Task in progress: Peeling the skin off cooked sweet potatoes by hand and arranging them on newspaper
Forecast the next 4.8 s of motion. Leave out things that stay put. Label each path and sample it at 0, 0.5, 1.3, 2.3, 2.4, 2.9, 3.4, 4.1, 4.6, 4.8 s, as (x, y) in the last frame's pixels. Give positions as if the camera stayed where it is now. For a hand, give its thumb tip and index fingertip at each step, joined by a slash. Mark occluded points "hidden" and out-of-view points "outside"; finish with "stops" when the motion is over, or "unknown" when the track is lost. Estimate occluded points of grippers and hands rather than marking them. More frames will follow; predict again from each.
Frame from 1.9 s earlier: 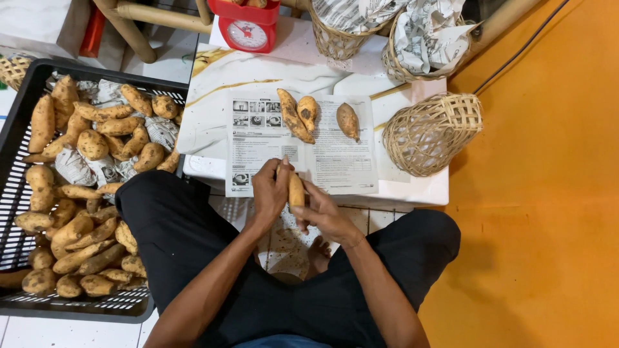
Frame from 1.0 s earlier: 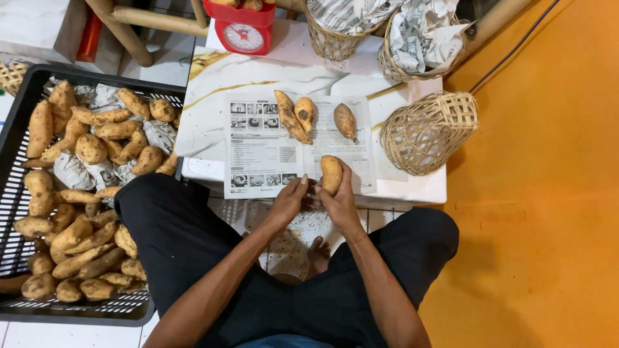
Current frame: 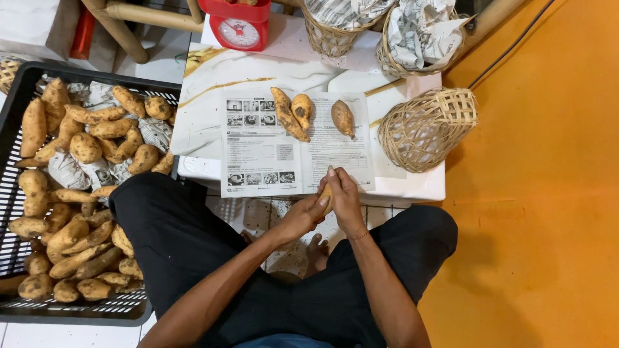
short orange sweet potato: (326, 197) (325, 207) (307, 192) (284, 169) (273, 140) (238, 83) stops
long blotchy sweet potato: (286, 115) (286, 115) (286, 115) (286, 115) (286, 115) (286, 115) (295, 124) (286, 154) (297, 204) (294, 200)
left hand: (326, 196)/(327, 211) (318, 184)/(321, 224) (289, 173)/(296, 174) (226, 125)/(225, 117) (227, 128)/(227, 121) (227, 136)/(228, 129) (230, 138)/(232, 132) (273, 192)/(283, 191) (286, 181)/(311, 200) (282, 176)/(299, 188)
right hand: (332, 169)/(325, 182) (336, 170)/(334, 189) (316, 178)/(318, 180) (285, 163)/(285, 153) (267, 136)/(275, 126) (229, 83)/(239, 78) (253, 93)/(262, 80) (275, 137)/(290, 142) (286, 254)/(283, 226) (314, 234)/(318, 239)

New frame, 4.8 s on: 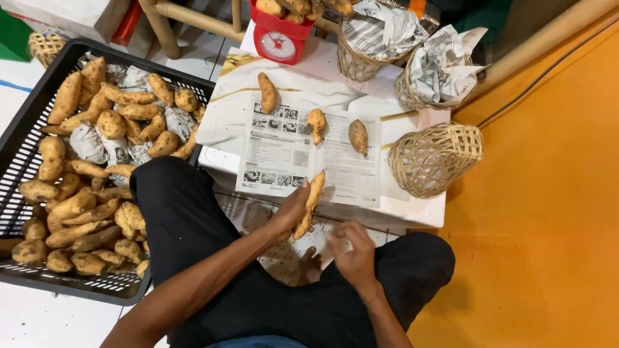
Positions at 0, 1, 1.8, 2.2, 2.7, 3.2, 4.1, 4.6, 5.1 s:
long blotchy sweet potato: (310, 204) (323, 207) (326, 195) (332, 203) (329, 196) (326, 197) (328, 208) (322, 210) (315, 192)
left hand: (306, 179)/(318, 193) (320, 197)/(319, 213) (311, 190)/(319, 213) (326, 197)/(327, 206) (322, 198)/(321, 200) (320, 200)/(320, 201) (318, 198)/(328, 213) (319, 197)/(327, 213) (308, 183)/(316, 200)
right hand: (331, 234)/(335, 239) (343, 182)/(341, 207) (327, 181)/(335, 192) (358, 177)/(338, 193) (338, 180)/(330, 188) (317, 185)/(327, 187) (348, 175)/(333, 190) (336, 177)/(331, 185) (310, 186)/(320, 170)

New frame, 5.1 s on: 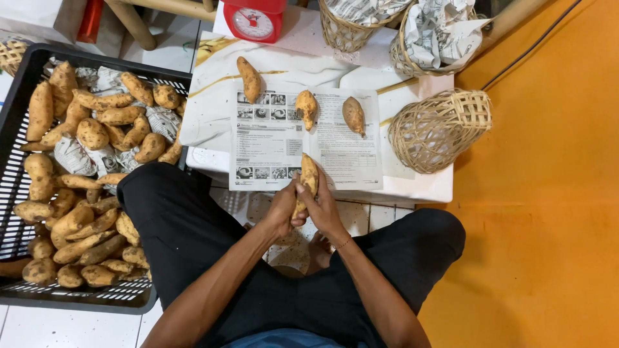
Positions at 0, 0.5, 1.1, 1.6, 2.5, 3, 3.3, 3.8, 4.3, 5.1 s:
long blotchy sweet potato: (307, 185) (330, 211) (317, 184) (343, 204) (338, 210) (315, 186) (325, 194) (324, 197) (325, 188) (323, 199)
left hand: (297, 176)/(309, 194) (325, 197)/(326, 214) (305, 179)/(312, 183) (335, 203)/(336, 215) (329, 198)/(337, 216) (312, 179)/(323, 186) (325, 195)/(330, 196) (315, 183)/(323, 204) (320, 189)/(325, 184) (331, 213)/(331, 195)
right hand: (297, 183)/(309, 162) (343, 166)/(329, 193) (320, 176)/(318, 163) (360, 161)/(342, 187) (359, 162)/(347, 182) (322, 172)/(319, 158) (345, 166)/(322, 170) (336, 166)/(324, 174) (342, 167)/(322, 160) (339, 169)/(324, 169)

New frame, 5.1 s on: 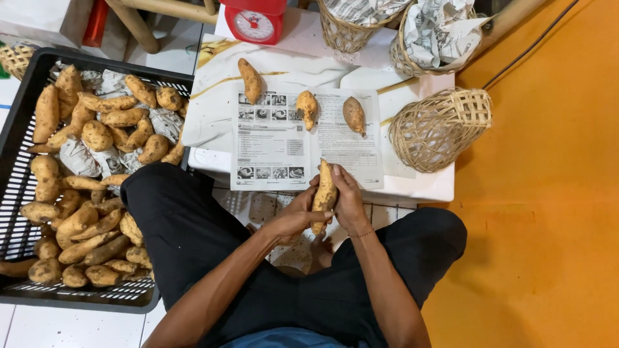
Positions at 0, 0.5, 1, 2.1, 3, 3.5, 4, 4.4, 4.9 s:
long blotchy sweet potato: (323, 197) (318, 192) (324, 195) (321, 191) (334, 226) (324, 178) (333, 199) (335, 223) (308, 176)
left hand: (331, 212)/(331, 194) (322, 189)/(328, 197) (330, 213)/(332, 194) (315, 182)/(326, 192) (323, 195)/(337, 232) (306, 180)/(317, 189) (323, 196)/(326, 216) (313, 189)/(340, 235) (290, 168)/(306, 194)
right hand: (338, 167)/(323, 168) (332, 168)/(319, 167) (336, 167)/(322, 165) (350, 167)/(351, 162) (372, 170)/(368, 198) (327, 172)/(325, 165) (344, 167)/(330, 181) (363, 166)/(367, 198) (304, 177)/(317, 164)

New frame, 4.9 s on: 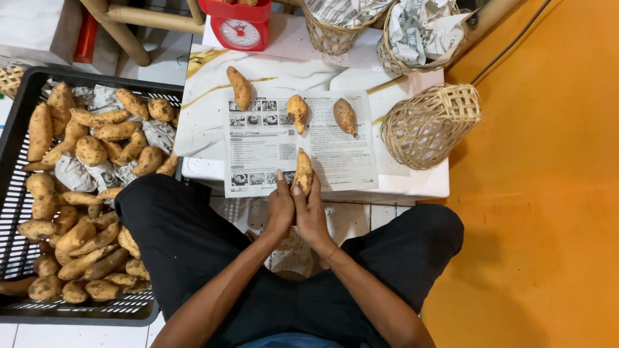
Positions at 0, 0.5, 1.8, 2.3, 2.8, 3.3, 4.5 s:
long blotchy sweet potato: (303, 179) (327, 210) (312, 181) (320, 191) (320, 195) (321, 188) (319, 190)
left hand: (284, 172)/(302, 196) (313, 200)/(312, 220) (295, 178)/(313, 194) (301, 179)/(314, 206) (306, 182)/(317, 209) (316, 192)/(314, 209) (304, 210)/(305, 199)
right hand: (298, 180)/(311, 166) (360, 166)/(353, 150) (300, 184)/(330, 155) (325, 172)/(327, 166) (342, 167)/(331, 176) (333, 169)/(323, 181) (310, 178)/(319, 180)

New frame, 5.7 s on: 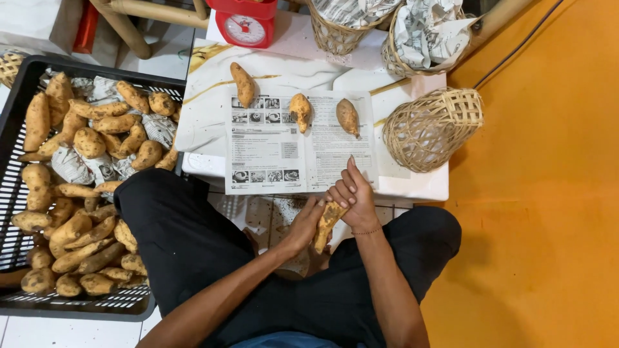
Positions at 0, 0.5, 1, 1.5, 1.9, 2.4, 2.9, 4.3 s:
long blotchy sweet potato: (329, 220) (306, 177) (317, 198) (320, 217) (331, 198) (295, 170) (321, 207) (322, 211)
left hand: (321, 202)/(329, 211) (298, 177)/(300, 167) (310, 184)/(322, 188) (318, 200)/(327, 212) (324, 205)/(330, 203) (283, 170)/(291, 187) (315, 193)/(323, 218) (316, 195)/(326, 217)
right hand: (356, 160)/(359, 192) (306, 185)/(316, 165) (326, 177)/(319, 169) (339, 166)/(332, 174) (359, 164)/(342, 163) (300, 188)/(308, 165) (344, 166)/(326, 182) (346, 165)/(332, 167)

